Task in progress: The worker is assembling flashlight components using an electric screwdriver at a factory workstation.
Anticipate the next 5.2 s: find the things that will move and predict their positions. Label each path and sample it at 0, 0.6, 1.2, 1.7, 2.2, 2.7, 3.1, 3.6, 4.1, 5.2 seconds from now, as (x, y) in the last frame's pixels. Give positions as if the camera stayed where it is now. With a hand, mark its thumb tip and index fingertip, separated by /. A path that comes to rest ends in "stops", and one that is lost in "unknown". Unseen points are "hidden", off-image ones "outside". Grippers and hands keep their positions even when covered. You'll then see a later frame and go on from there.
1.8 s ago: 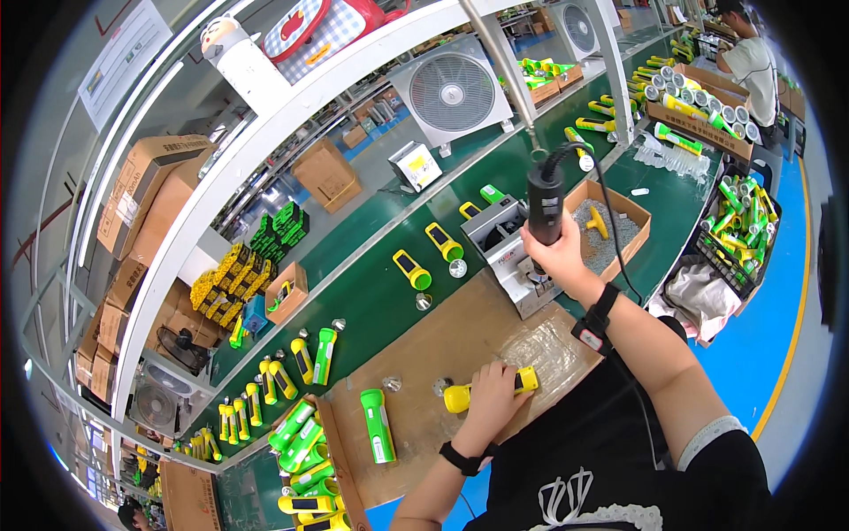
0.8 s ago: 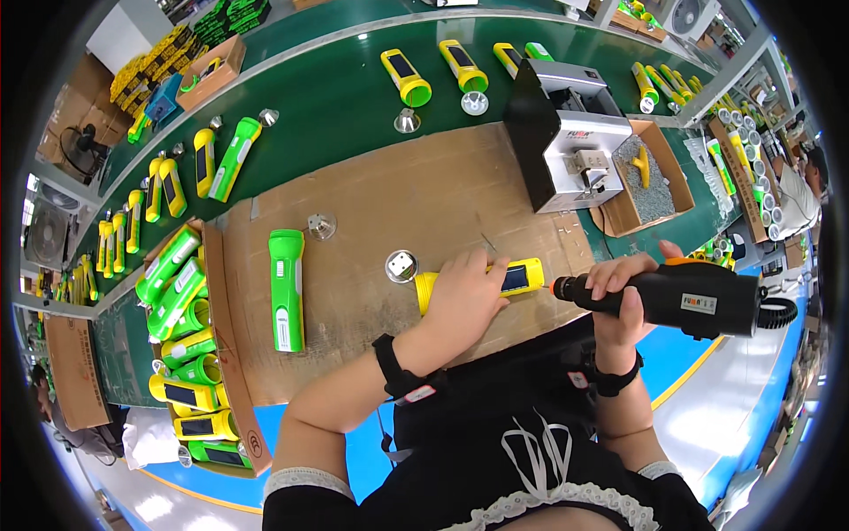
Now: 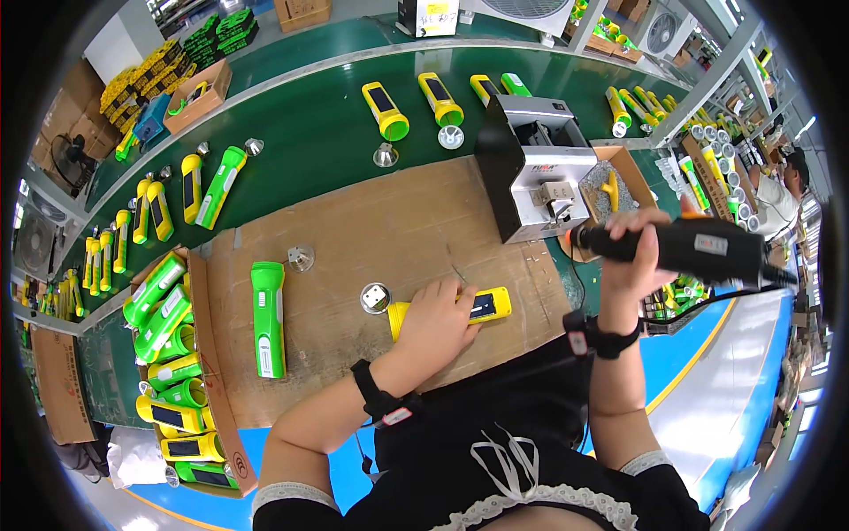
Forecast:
black electric screwdriver: (683, 248) (649, 198) (629, 272) (591, 249) (661, 255) (649, 169) (647, 268) (604, 313) (594, 318) (597, 324)
yellow and green solar flashlight: (451, 311) (455, 322) (455, 323) (455, 322) (455, 322) (444, 322) (486, 312) (485, 316) stops
left hand: (476, 327)/(473, 290) (481, 334)/(472, 303) (484, 334)/(472, 308) (485, 335)/(472, 308) (485, 334)/(472, 305) (412, 343)/(407, 322) (476, 327)/(468, 301) (474, 333)/(469, 306) stops
right hand: (649, 226)/(684, 193) (619, 196)/(628, 155) (585, 277)/(608, 220) (540, 265)/(554, 222) (633, 246)/(660, 194) (610, 164)/(629, 131) (607, 278)/(623, 215) (550, 323)/(575, 257) (534, 321)/(566, 261) (538, 321)/(576, 261)

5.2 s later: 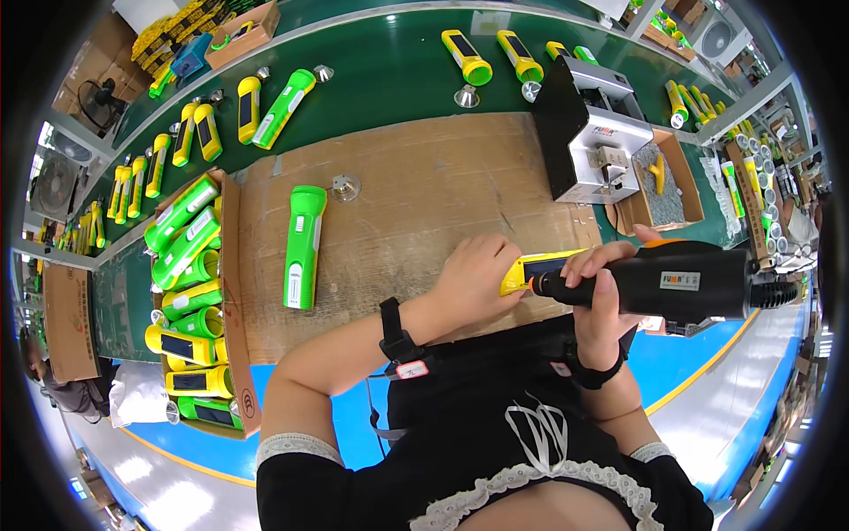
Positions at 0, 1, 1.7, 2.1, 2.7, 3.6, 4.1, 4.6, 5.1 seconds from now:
black electric screwdriver: (653, 284) (646, 279) (702, 141) (686, 245) (623, 227) (711, 252) (704, 264) (712, 170) (719, 165)
yellow and green solar flashlight: (524, 272) (519, 268) (540, 270) (520, 273) (514, 278) (445, 62) (460, 58) stops
yellow and green solar flashlight: (283, 109) (283, 109) (283, 109) (283, 109) (283, 109) (283, 109) (297, 94) (490, 252) (490, 284)
left hand: (518, 291)/(515, 260) (518, 289)/(514, 259) (512, 293)/(509, 263) (514, 295)/(512, 264) (517, 293)/(512, 259) (466, 80)/(416, 86) (327, 78)/(320, 59) (457, 272)/(426, 222) (426, 334)/(408, 272)
right hand: (599, 271)/(638, 219) (596, 274)/(637, 220) (666, 131)/(686, 102) (640, 239)/(664, 167) (552, 237)/(578, 189) (684, 256)/(702, 208) (668, 252)/(693, 223) (679, 152)/(701, 133) (685, 146)/(702, 124)

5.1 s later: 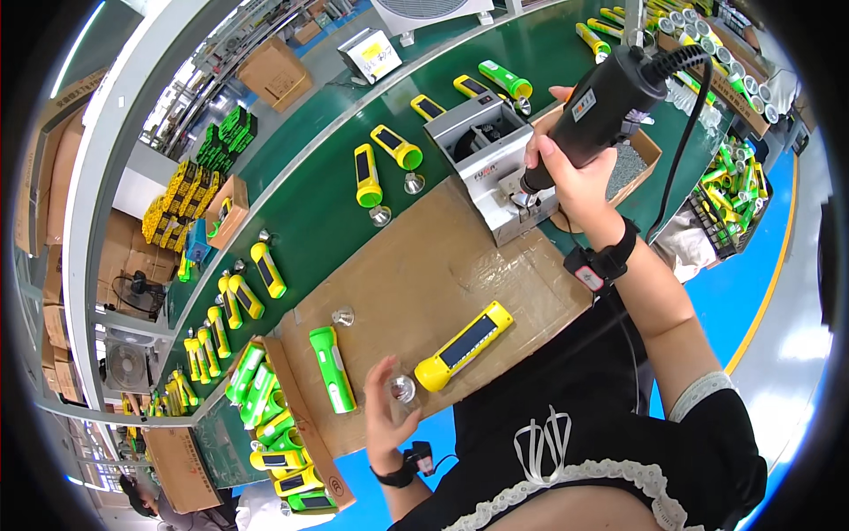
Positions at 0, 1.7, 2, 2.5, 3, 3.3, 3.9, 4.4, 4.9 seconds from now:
black electric screwdriver: (593, 117) (564, 288) (560, 281) (566, 111) (595, 227) (579, 287) (538, 265) (538, 252) (616, 162)
left hand: (427, 402)/(393, 364) (462, 362)/(445, 340) (461, 360)/(444, 337) (466, 375)/(450, 352) (464, 380)/(453, 356) (464, 378)/(451, 353) (464, 370)/(451, 348) (468, 369)/(452, 346) (478, 367)/(459, 342)
right hand: (538, 137)/(550, 91) (509, 314)/(520, 260) (511, 306)/(525, 240) (525, 131)/(542, 75) (539, 251)/(551, 156) (530, 311)/(548, 212) (490, 306)/(491, 251) (493, 298)/(496, 234) (552, 172)/(589, 105)

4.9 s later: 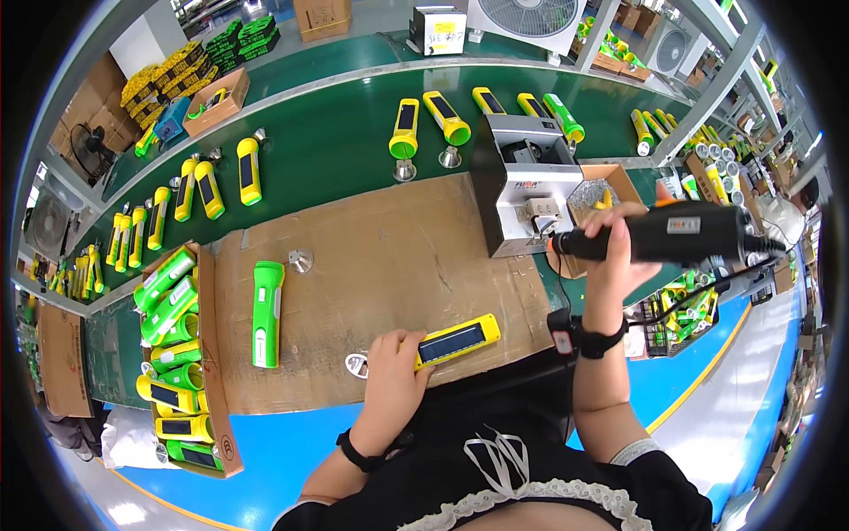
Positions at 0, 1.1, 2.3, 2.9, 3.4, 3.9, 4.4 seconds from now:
black electric screwdriver: (661, 235) (548, 377) (647, 221) (608, 248) (529, 305) (472, 267) (652, 289)
yellow and green solar flashlight: (442, 344) (437, 348) (441, 339) (462, 335) (433, 344) (453, 332) (391, 299)
left hand: (430, 367)/(423, 335) (431, 365)/(419, 337) (422, 362)/(404, 334) (438, 356)/(427, 330) (445, 353)/(430, 327) (445, 349)/(426, 320) (401, 335)/(373, 316)
right hand: (612, 216)/(656, 182) (481, 387)/(525, 314) (598, 207)/(637, 180) (551, 261)/(571, 207) (459, 325)/(488, 265) (423, 305)/(432, 266) (593, 303)/(619, 232)

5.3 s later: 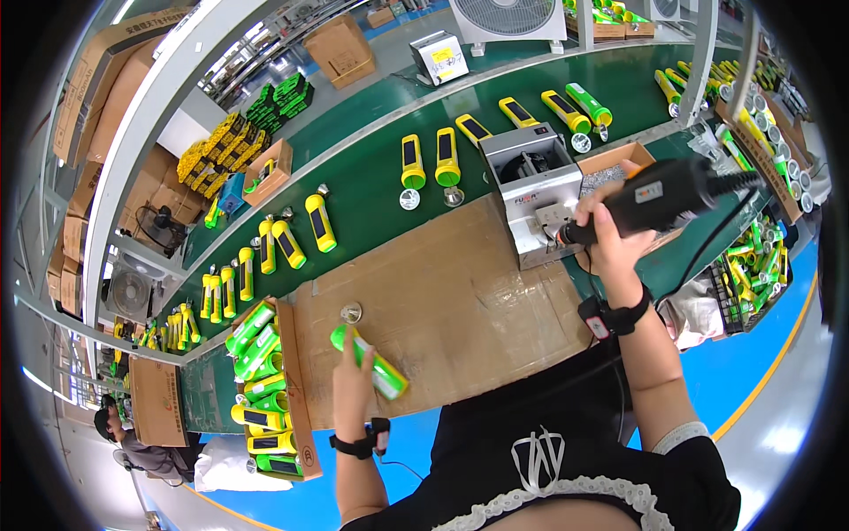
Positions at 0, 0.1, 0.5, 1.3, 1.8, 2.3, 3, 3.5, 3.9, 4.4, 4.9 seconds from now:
black electric screwdriver: (643, 202) (617, 193) (610, 194) (609, 302) (593, 307) (579, 299) (615, 179) (617, 310) (593, 302) (564, 280) (632, 186)
yellow and green solar flashlight: (370, 361) (412, 358) (478, 347) (480, 334) (480, 337) (480, 336) (485, 367) (489, 362) (487, 364) stops
left hand: (371, 353)/(350, 328) (406, 361)/(392, 342) (484, 366)/(457, 347) (473, 354)/(464, 323) (476, 357)/(466, 327) (477, 355)/(468, 327) (483, 387)/(473, 357) (483, 383)/(472, 355) (483, 384)/(470, 355) stops
right hand: (593, 202)/(621, 161) (571, 205)/(596, 164) (566, 220)/(580, 176) (561, 307)/(597, 240) (543, 312)/(574, 258) (527, 310)/(547, 269) (572, 187)/(594, 144) (563, 322)/(593, 252) (538, 318)/(561, 267) (520, 308)/(530, 270) (589, 186)/(616, 146)

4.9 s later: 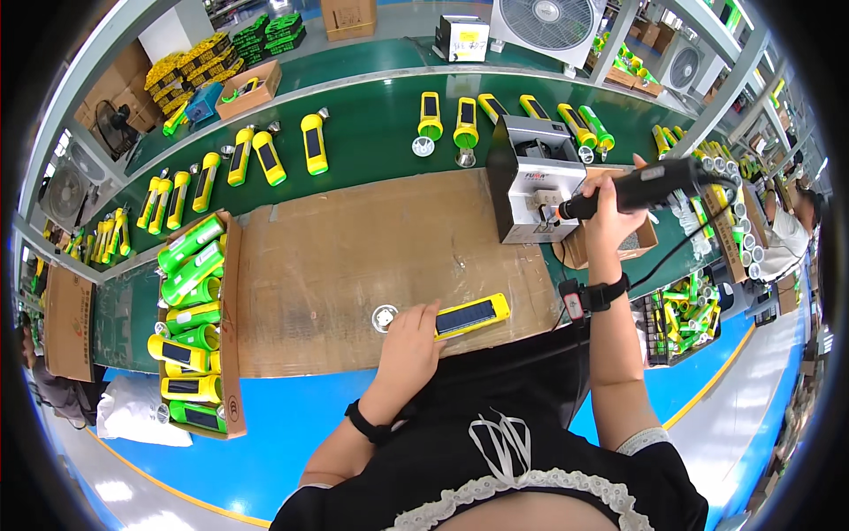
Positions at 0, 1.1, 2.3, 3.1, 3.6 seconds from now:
black electric screwdriver: (637, 189) hidden (499, 302) (609, 170) (572, 275)
yellow and green solar flashlight: (455, 320) (449, 321) (436, 323) (456, 317) (451, 318)

